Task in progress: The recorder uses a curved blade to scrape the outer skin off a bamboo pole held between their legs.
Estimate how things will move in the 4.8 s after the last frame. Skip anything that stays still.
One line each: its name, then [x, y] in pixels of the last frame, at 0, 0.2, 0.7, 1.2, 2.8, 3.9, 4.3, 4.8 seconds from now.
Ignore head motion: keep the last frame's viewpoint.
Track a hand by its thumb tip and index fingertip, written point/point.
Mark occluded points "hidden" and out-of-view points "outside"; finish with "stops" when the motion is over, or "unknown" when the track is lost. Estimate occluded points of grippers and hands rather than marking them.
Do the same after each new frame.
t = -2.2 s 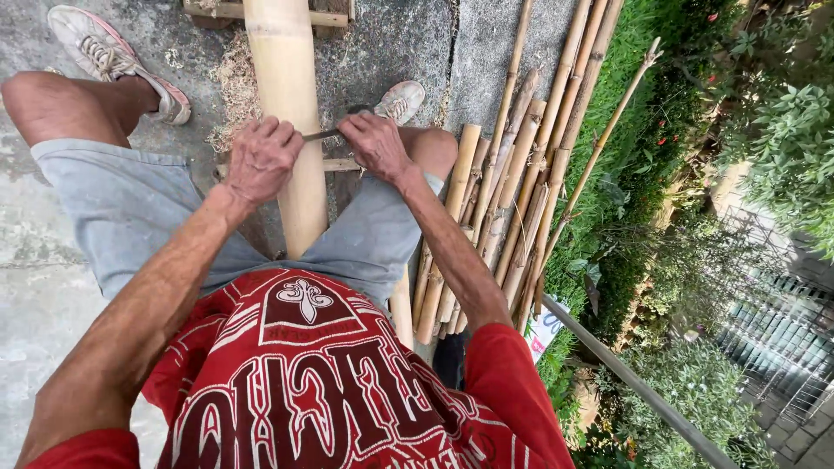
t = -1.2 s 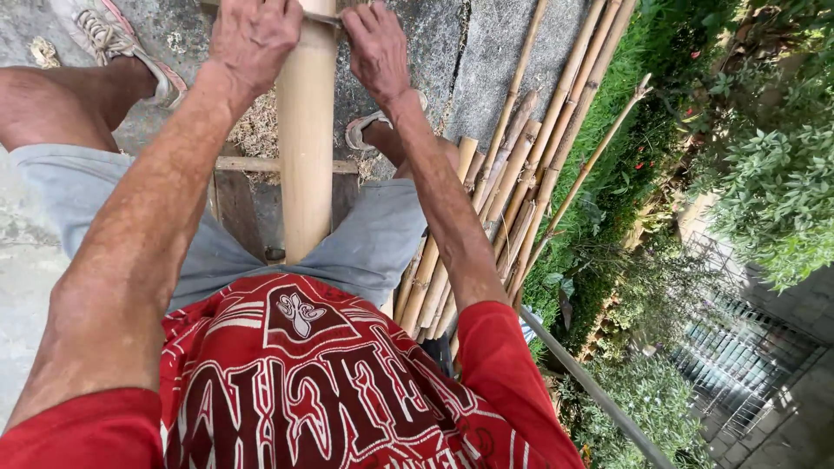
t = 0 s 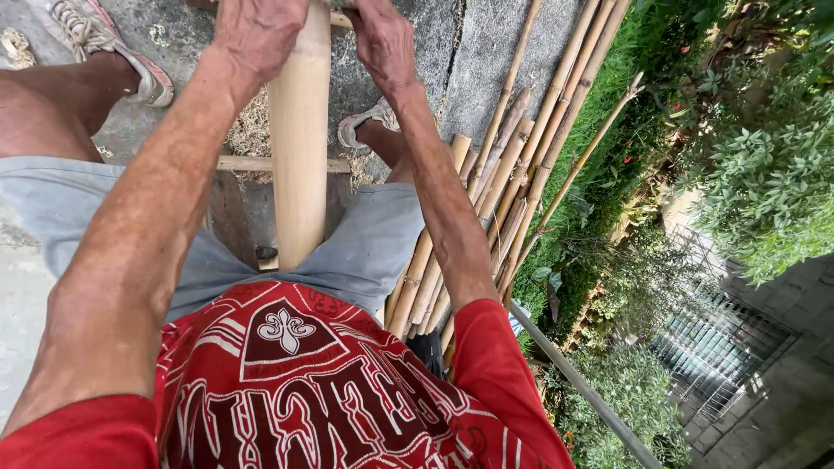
curved sickle blade: [336, 8] [329, 68] [361, 141] [399, 58] outside outside [343, 66] [336, 184]
thick pale bamboo pole: [300, 117] [300, 117] [300, 117] [303, 99] [316, 121] stops
left hand: [278, 12]/[284, 4] [293, 72]/[289, 64] [271, 161]/[228, 117] [307, 146]/[322, 124] [299, 17]/[302, 12] [296, 21]/[303, 13] [287, 73]/[294, 62] [289, 198]/[294, 186]
right hand: [354, 14]/[350, 8] [351, 73]/[348, 67] [367, 149]/[366, 146] [397, 91]/[393, 96] outside outside [360, 71]/[368, 76] [361, 187]/[361, 184]

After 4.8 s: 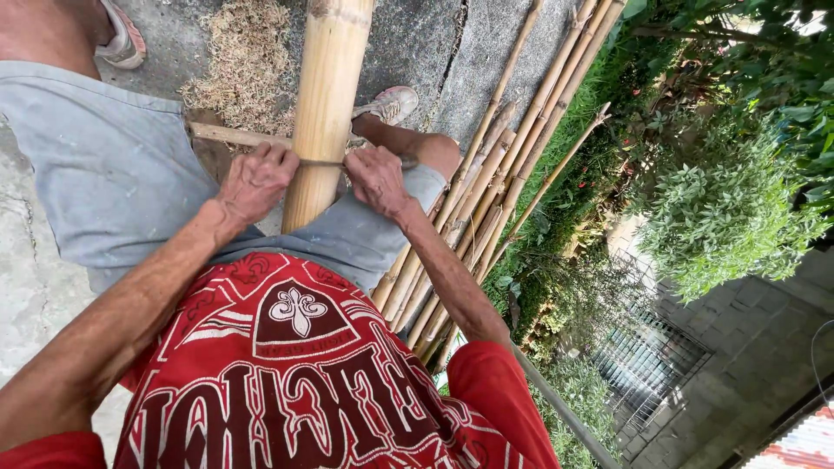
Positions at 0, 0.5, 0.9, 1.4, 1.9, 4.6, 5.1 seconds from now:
curved sickle blade: [328, 163] outside [326, 117] [423, 100] [440, 20] hidden [346, 90]
thick pale bamboo pole: [330, 85] [330, 85] [330, 85] [330, 85] [311, 48] [328, 83] [328, 83]
left hand: [275, 172]/[282, 159] outside [258, 124]/[270, 114] [287, 91]/[259, 55] [338, 97]/[308, 79] outside [294, 86]/[294, 77]
right hand: [354, 169]/[355, 165] outside [346, 121]/[350, 118] [426, 118]/[424, 122] [438, 47]/[425, 64] outside [372, 95]/[371, 91]

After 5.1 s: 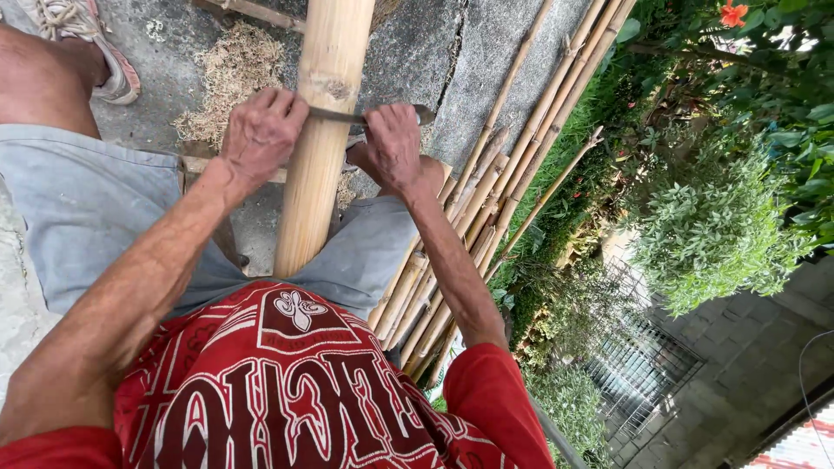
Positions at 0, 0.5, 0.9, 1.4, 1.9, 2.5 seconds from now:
curved sickle blade: [344, 117] [360, 16] [343, 99] [354, 26] [340, 86] [339, 94]
left hand: [293, 114]/[293, 105] [302, 4]/outside [293, 89]/[288, 91] [309, 18]/[309, 13] [298, 86]/[286, 86] [300, 88]/[288, 83]
right hand: [370, 122]/[369, 119] [376, 28]/[381, 23] [361, 106]/[364, 100] [374, 39]/[379, 34] [362, 91]/[366, 85] [358, 100]/[360, 96]

